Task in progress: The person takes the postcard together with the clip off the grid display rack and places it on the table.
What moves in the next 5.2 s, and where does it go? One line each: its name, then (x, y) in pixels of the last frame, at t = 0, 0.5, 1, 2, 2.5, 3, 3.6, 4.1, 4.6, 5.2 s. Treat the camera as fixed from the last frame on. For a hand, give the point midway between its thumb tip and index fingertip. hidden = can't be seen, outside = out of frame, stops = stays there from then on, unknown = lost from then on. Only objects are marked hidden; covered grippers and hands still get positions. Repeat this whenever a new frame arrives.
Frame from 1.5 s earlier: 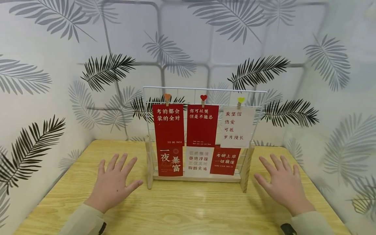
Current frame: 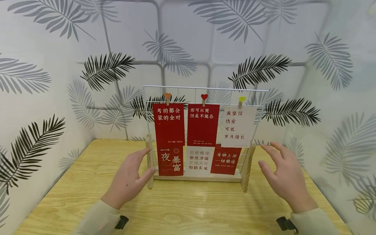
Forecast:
left hand: (158, 155) (166, 151) (176, 152) (191, 149) (195, 148) (202, 146) (209, 142) (215, 139) (219, 138) (223, 137)
right hand: (256, 150) (254, 144) (253, 137) (250, 128) (252, 121) (250, 116) (247, 110) (243, 102) (242, 99) (238, 100)

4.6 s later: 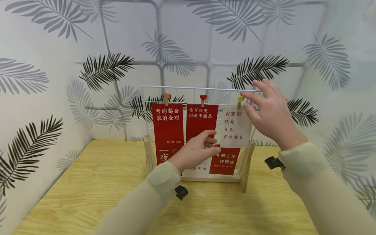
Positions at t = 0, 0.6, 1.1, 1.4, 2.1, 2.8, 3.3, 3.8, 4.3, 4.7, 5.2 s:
white postcard with red text: (236, 127) (236, 127) (236, 127) (237, 128) (237, 128) (236, 129) (231, 133) (228, 137) (228, 140) (226, 145) (228, 150)
yellow heart clip: (240, 102) (240, 102) (240, 102) (240, 102) (239, 102) (240, 103) (244, 104) (246, 108) (247, 109) (248, 112) (249, 117)
left hand: (218, 138) (222, 137) (222, 133) (222, 133) (222, 131) (221, 131) (216, 135) (213, 139) (213, 142) (211, 145) (213, 151)
right hand: (240, 99) (237, 100) (237, 99) (238, 99) (238, 99) (240, 101) (243, 103) (245, 107) (246, 108) (247, 112) (249, 117)

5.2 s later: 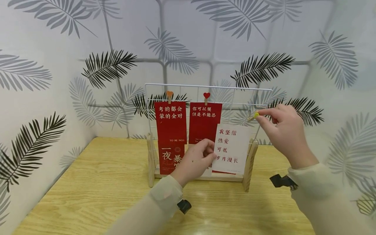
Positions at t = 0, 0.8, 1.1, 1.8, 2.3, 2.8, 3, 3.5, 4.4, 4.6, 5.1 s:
white postcard with red text: (231, 149) (234, 158) (234, 162) (233, 168) (233, 173) (231, 177) (232, 181) (232, 187) (230, 192) (231, 194) (231, 198)
yellow heart clip: (254, 116) (262, 124) (264, 128) (265, 137) (267, 144) (269, 151) (269, 154) (267, 158) (264, 166) (263, 168) (262, 174)
left hand: (216, 150) (218, 157) (219, 161) (219, 167) (218, 172) (217, 176) (218, 178) (219, 184) (219, 188) (219, 190) (219, 194)
right hand: (253, 116) (260, 123) (262, 127) (263, 135) (264, 141) (266, 147) (266, 149) (265, 154) (261, 161) (260, 163) (257, 168)

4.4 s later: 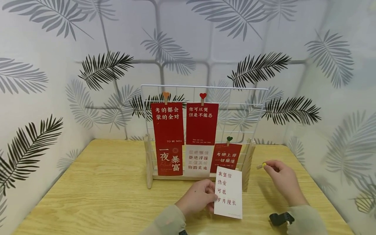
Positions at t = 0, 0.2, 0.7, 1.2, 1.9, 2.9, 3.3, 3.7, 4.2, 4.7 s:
white postcard with red text: (229, 192) (229, 194) (229, 198) (230, 199) (230, 202) stops
yellow heart clip: (262, 166) (261, 167) (260, 173) (256, 178) (255, 180) (256, 185) stops
right hand: (259, 161) (258, 162) (256, 167) (254, 171) (253, 174) (252, 167) (253, 164) (253, 161) (253, 157) (251, 155)

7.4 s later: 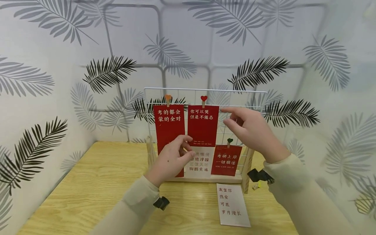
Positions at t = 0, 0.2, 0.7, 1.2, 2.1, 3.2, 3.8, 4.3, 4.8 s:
red heart clip: (204, 101) (204, 101) (204, 101) (204, 101) (204, 100) (204, 100) (204, 101) (206, 101) (211, 103)
left hand: (195, 144) (193, 141) (188, 133) (190, 131) (191, 128) (191, 129) (190, 130) stops
right hand: (220, 115) (217, 112) (208, 104) (203, 99) (202, 99) (203, 99) (203, 100) (206, 100) (210, 100)

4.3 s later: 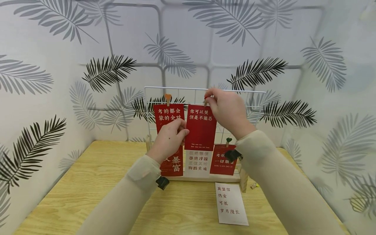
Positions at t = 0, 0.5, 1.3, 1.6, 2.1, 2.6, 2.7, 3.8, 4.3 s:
red postcard with white text: (201, 127) (200, 130) (199, 135) (198, 138) (199, 144) (199, 151) (199, 152) (198, 169) (197, 175)
red heart clip: (206, 101) (211, 102) (225, 110) (230, 115) (237, 121) (245, 128) (246, 130) (258, 150) (259, 159)
left hand: (190, 130) (189, 131) (188, 136) (187, 139) (187, 145) (187, 151) (188, 153) (188, 167) (187, 172)
right hand: (205, 100) (210, 100) (223, 108) (228, 112) (235, 118) (242, 124) (243, 126) (254, 145) (257, 151)

